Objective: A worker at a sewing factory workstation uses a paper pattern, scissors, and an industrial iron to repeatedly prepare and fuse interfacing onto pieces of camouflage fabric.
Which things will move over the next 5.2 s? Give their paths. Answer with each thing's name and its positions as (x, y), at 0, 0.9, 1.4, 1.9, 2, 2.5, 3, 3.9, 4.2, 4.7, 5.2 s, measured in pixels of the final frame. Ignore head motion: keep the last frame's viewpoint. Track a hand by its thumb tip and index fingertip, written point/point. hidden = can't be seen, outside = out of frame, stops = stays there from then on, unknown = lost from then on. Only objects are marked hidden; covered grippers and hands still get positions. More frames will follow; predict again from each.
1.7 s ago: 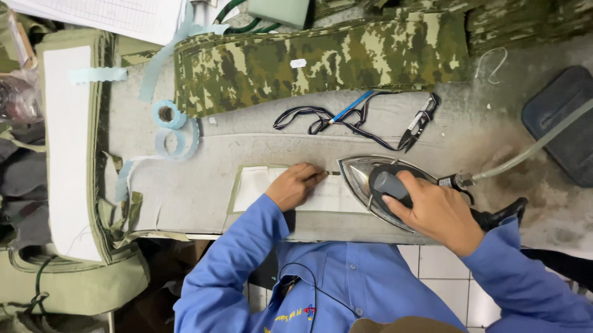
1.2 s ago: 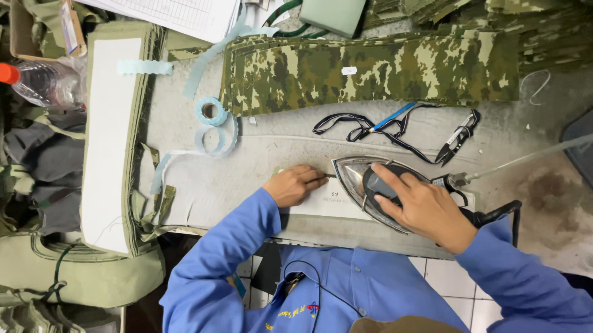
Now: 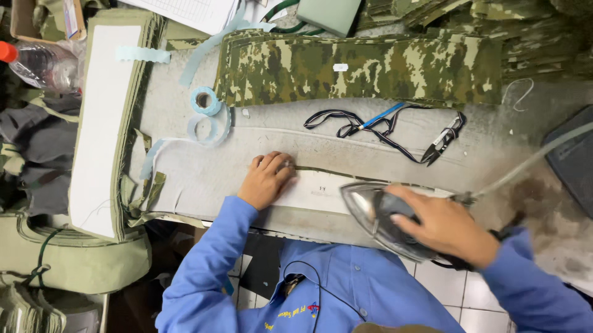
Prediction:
industrial steam iron: (394, 220) (443, 206) stops
white paper pattern: (338, 193) (362, 138) stops
camouflage piece with white interfacing: (338, 210) (346, 196) (357, 210) (394, 98) (371, 80) (354, 73) stops
camouflage piece with white interfacing: (105, 130) (105, 130) (105, 130) (105, 130) (105, 130) (105, 130) (105, 130) (105, 130) (105, 130) (99, 113) (98, 119)
light blue roll of sticker labels: (204, 100) (204, 100) (204, 100) (204, 100) (204, 100) (206, 101) (196, 98) (190, 102) (186, 103) (198, 102) (198, 102)
left hand: (295, 178)/(290, 170) (257, 184)/(229, 172) (250, 185)/(253, 174) (295, 97)/(297, 84) (300, 55)/(295, 51) (135, 172)/(134, 172) (211, 194)/(212, 185) (218, 175)/(225, 167) (225, 174)/(232, 166) (85, 167)/(60, 177) (90, 166)/(62, 171)
right hand: (397, 217)/(387, 188) (382, 128)/(387, 126) (282, 206)/(261, 188) (504, 90)/(518, 110) (466, 85)/(478, 67) (382, 107)/(380, 101) (214, 176)/(215, 159) (247, 159)/(243, 151) (230, 164)/(225, 163) (311, 88)/(309, 79) (344, 173)/(341, 164)

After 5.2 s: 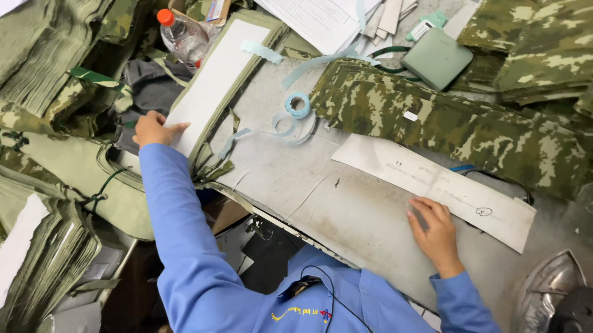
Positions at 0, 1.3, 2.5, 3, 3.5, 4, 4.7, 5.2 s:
industrial steam iron: (558, 300) (558, 300) (558, 300) outside outside outside stops
white paper pattern: (434, 184) (434, 184) (408, 232) (405, 236) (405, 236) (403, 234) (395, 227) (396, 227)
camouflage piece with white interfacing: (206, 93) (390, 239) (396, 248) (396, 255) (399, 255) (398, 250) (389, 244) (390, 244)
thread snips on striped lanyard: (542, 216) (542, 216) (542, 216) (542, 216) (542, 216) (513, 209) (360, 163) (360, 167)
left hand: (187, 128)/(165, 125) (364, 205)/(363, 200) (315, 193)/(310, 191) (317, 193)/(313, 192) (315, 193)/(311, 192) (316, 191)/(315, 191) (333, 202)/(338, 189) (331, 201)/(337, 190)
right hand: (409, 212)/(410, 202) (447, 258)/(449, 254) (497, 276)/(503, 269) outside unknown

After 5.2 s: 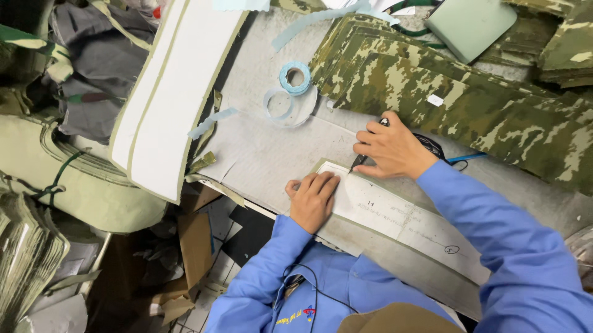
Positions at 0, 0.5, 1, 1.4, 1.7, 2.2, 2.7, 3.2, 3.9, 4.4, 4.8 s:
industrial steam iron: (582, 254) (582, 254) (582, 254) (582, 254) (582, 254) (582, 254) (582, 254) (582, 254) (537, 296) (493, 259) (444, 219)
white paper pattern: (400, 220) (414, 222) (414, 222) (414, 222) (415, 222) (388, 214) (386, 212) (388, 213) (378, 207) (383, 215) (366, 209)
camouflage piece with white interfacing: (468, 113) (476, 105) (478, 89) (479, 95) stops
camouflage piece with white interfacing: (393, 238) (407, 240) (407, 240) (407, 240) (408, 241) (385, 234) (382, 232) (384, 233) (377, 229) (381, 232) (363, 226)
thread snips on striped lanyard: (366, 154) (405, 158) (405, 158) (406, 159) (406, 165) (517, 223) (503, 217) (523, 202) (521, 191) stops
stack of camouflage fabric pieces: (465, 113) (471, 104) (471, 92) stops
left hand: (330, 192)/(337, 180) (387, 130)/(439, 92) (402, 102)/(459, 28) (405, 124)/(409, 99) (378, 199)/(384, 190) (452, 220)/(453, 218) (471, 222)/(469, 226) (472, 233)/(470, 232) (464, 232)/(470, 227) (413, 211)/(427, 208) (364, 190)/(373, 189)
right hand: (356, 167)/(366, 149) (507, 169)/(535, 126) (511, 140)/(545, 93) (431, 171)/(423, 161) (413, 165)/(414, 161) (504, 235)/(519, 218) (490, 231)/(500, 214) (512, 225)/(515, 199) (572, 297)/(591, 279) (499, 269)/(512, 245) (437, 230)/(443, 202)

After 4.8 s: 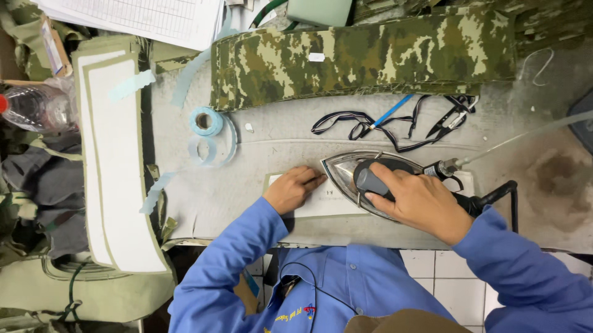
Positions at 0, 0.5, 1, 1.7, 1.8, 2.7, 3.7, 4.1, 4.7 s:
industrial steam iron: (378, 183) (366, 182) (357, 193) (573, 174) stops
white paper pattern: (338, 197) (331, 199) (315, 200) (368, 193) (369, 193) (365, 142) stops
camouflage piece with white interfacing: (338, 215) (331, 216) (318, 215) (371, 213) (371, 213) (342, 209) (357, 58) (350, 52) (350, 52)
left hand: (317, 185)/(325, 179) (302, 180)/(297, 180) (298, 191)/(296, 173) (276, 192)/(266, 183) (274, 196)/(269, 192) (268, 232)/(263, 183) (208, 120)/(166, 99) (189, 209)/(182, 208) (209, 199)/(198, 198)
right hand: (374, 197)/(374, 168) (359, 196)/(361, 167) (343, 213)/(343, 186) outside (588, 152)/outside (310, 219)/(299, 206) (443, 78)/(453, 65) (226, 196)/(223, 180) (207, 199)/(206, 180)

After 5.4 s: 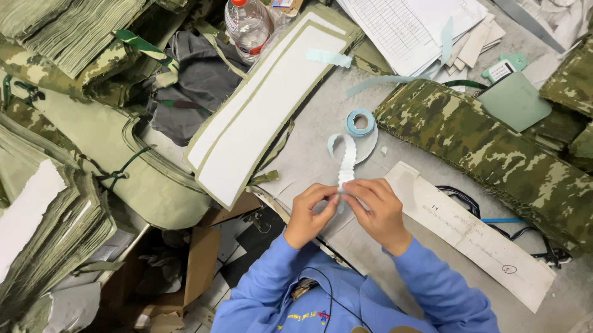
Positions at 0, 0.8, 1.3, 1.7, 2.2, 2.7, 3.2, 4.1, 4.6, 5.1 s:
white paper pattern: (466, 231) (466, 231) (466, 231) (466, 231) (466, 230) (437, 273) (435, 272) (446, 277) (448, 275) (450, 274)
camouflage piece with white interfacing: (264, 109) (268, 100) (257, 93) (438, 330) (430, 268) (420, 285) (416, 283) (432, 291) (436, 290) (438, 291)
thread snips on striped lanyard: (553, 256) (553, 256) (553, 256) (553, 256) (553, 256) (553, 256) (553, 256) (563, 279) (505, 248) (464, 206)
left hand: (337, 198)/(339, 190) (243, 149)/(211, 143) (249, 154)/(250, 142) (448, 309)/(431, 292) (393, 181)/(384, 169) (363, 218)/(358, 213) (365, 215)/(362, 209) (380, 207)/(381, 200) (360, 223)/(372, 212) (376, 226)/(386, 217)
right hand: (343, 194)/(343, 189) (457, 144)/(461, 139) (446, 230)/(457, 216) outside (526, 286)/(561, 283) outside/(525, 330) (517, 330)/(520, 326) (560, 277)/(559, 259) (508, 249)/(500, 245) (481, 219)/(466, 203)

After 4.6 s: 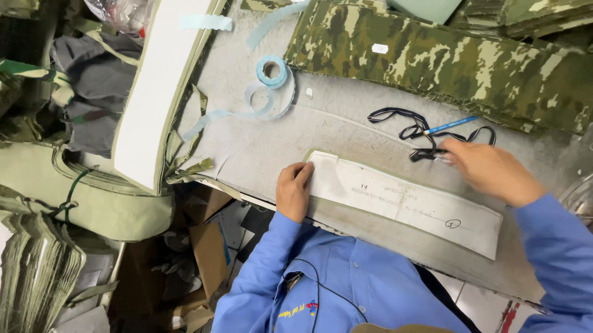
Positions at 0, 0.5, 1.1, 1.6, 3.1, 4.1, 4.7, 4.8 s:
industrial steam iron: (580, 208) (580, 208) (580, 208) (580, 208) (580, 208) (496, 242) (422, 203) (411, 196)
white paper pattern: (402, 200) (400, 200) (401, 201) (396, 200) (379, 200) (372, 193) (367, 197) (362, 195)
camouflage piece with white interfacing: (397, 218) (395, 219) (395, 220) (389, 218) (379, 221) (370, 213) (365, 214) (359, 211)
thread snips on striped lanyard: (445, 155) (393, 125) (395, 149) (348, 140) (491, 184) (511, 159) stops
left hand: (304, 177)/(310, 163) (315, 175)/(323, 163) (320, 177)/(325, 163) (322, 179)/(326, 162) (463, 197)/(458, 201) (445, 207)/(453, 200) (365, 180)/(374, 176) (356, 177)/(366, 173)
right hand: (448, 155)/(442, 153) (411, 134)/(395, 122) (388, 151)/(386, 146) (336, 153)/(350, 134) (479, 201)/(486, 182) (526, 249)/(543, 225) (434, 210)/(440, 182) (420, 204)/(426, 176)

